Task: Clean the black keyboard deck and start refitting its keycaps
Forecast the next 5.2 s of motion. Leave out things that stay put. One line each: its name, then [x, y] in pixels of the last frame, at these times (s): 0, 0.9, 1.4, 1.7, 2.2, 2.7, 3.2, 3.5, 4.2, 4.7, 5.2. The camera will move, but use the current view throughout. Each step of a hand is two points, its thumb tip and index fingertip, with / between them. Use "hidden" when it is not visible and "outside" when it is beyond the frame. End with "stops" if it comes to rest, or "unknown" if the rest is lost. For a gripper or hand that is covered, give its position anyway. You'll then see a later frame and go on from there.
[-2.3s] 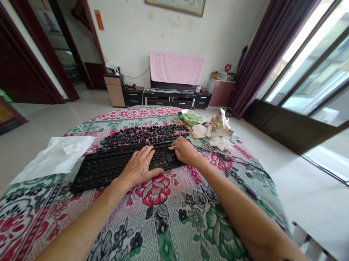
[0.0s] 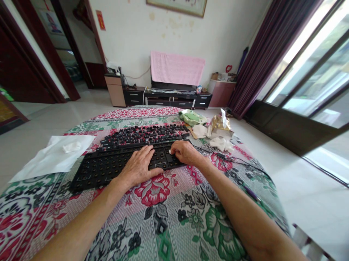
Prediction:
small white cleaning wipe: [171, 152] [176, 151] [169, 153] [169, 153] [170, 153] [170, 153] [175, 152] [168, 154] [174, 152] [173, 151] [178, 149]

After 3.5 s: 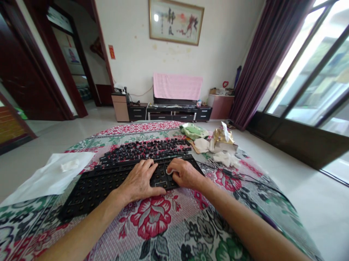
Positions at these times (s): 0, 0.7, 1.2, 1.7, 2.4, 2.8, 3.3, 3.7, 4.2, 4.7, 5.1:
small white cleaning wipe: [169, 172] [175, 169] [174, 168] [179, 166] [171, 169] [170, 170] [168, 170] [172, 168] [178, 164] stops
right hand: [176, 174]/[169, 174] [179, 171]/[174, 171] [179, 171]/[173, 169] [183, 167]/[178, 167] [174, 170]/[169, 169] [174, 171]/[169, 169] [169, 169]/[168, 168] [174, 167]/[173, 169] [177, 167]/[176, 161] [178, 168]/[173, 164] [179, 169]/[174, 165]

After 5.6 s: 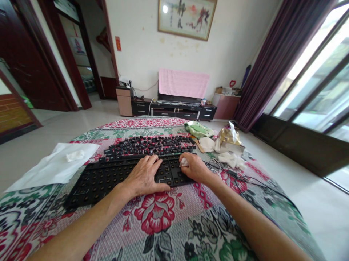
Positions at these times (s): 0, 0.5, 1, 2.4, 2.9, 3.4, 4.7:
small white cleaning wipe: [183, 162] [188, 159] [178, 165] [182, 167] [185, 171] [178, 174] [180, 172]
right hand: [185, 166]/[180, 163] [189, 163]/[185, 160] [176, 168]/[175, 167] [180, 171]/[179, 170] [184, 177]/[182, 175] [180, 178]/[176, 178] [180, 178]/[177, 177]

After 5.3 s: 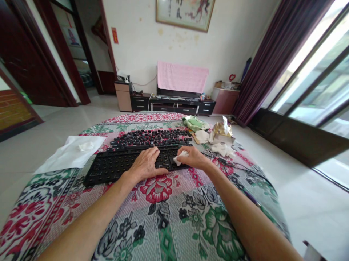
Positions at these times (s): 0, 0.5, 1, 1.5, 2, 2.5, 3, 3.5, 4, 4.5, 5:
small white cleaning wipe: [180, 157] [186, 154] [178, 164] [181, 161] [186, 159] [184, 161] [185, 159] [188, 160] [170, 145] [156, 149] [167, 146]
left hand: [167, 172]/[160, 154] [166, 171]/[161, 153] [166, 171]/[160, 153] [167, 172]/[162, 153] [166, 171]/[162, 153] [167, 171]/[161, 153] [167, 171]/[160, 154] [157, 160]/[153, 153] [148, 156]/[148, 152] stops
right hand: [179, 159]/[178, 157] [185, 157]/[185, 155] [182, 167]/[177, 166] [184, 164]/[180, 163] [186, 164]/[183, 162] [184, 165]/[181, 163] [186, 162]/[183, 160] [189, 163]/[187, 162] [167, 148]/[167, 147] [158, 151]/[154, 151] [169, 147]/[166, 147]

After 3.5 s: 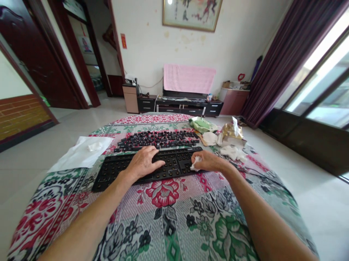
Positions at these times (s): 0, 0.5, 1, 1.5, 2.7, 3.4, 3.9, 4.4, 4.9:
small white cleaning wipe: [195, 163] [176, 147] [162, 151] [174, 148] [175, 151] [168, 153] [165, 156] [165, 157] [174, 156]
left hand: [163, 162]/[160, 154] [154, 157]/[154, 153] stops
right hand: [196, 167]/[194, 165] [174, 150]/[173, 149] [164, 152]/[160, 153] [175, 149]/[173, 149] [177, 152]/[173, 152] [169, 154]/[166, 154] [166, 157]/[163, 158] [166, 158]/[165, 158] [175, 157]/[173, 157]

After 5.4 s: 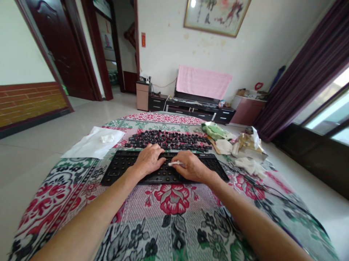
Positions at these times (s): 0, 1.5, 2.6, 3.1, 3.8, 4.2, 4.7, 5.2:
small white cleaning wipe: [174, 163] [185, 163] [187, 167] [189, 167] [187, 155] [183, 151] [171, 154] [171, 154]
left hand: [165, 158]/[164, 153] [165, 158]/[164, 153] [165, 158]/[164, 153] [165, 158]/[164, 153] [165, 158]/[165, 153] [183, 157]/[181, 159] [174, 148]/[175, 150] [173, 155]/[175, 155]
right hand: [176, 165]/[173, 165] [186, 165]/[183, 165] [188, 168]/[184, 169] [191, 170]/[187, 171] [189, 154]/[186, 157] [182, 153]/[183, 153] [180, 161]/[172, 153] [181, 161]/[178, 155]

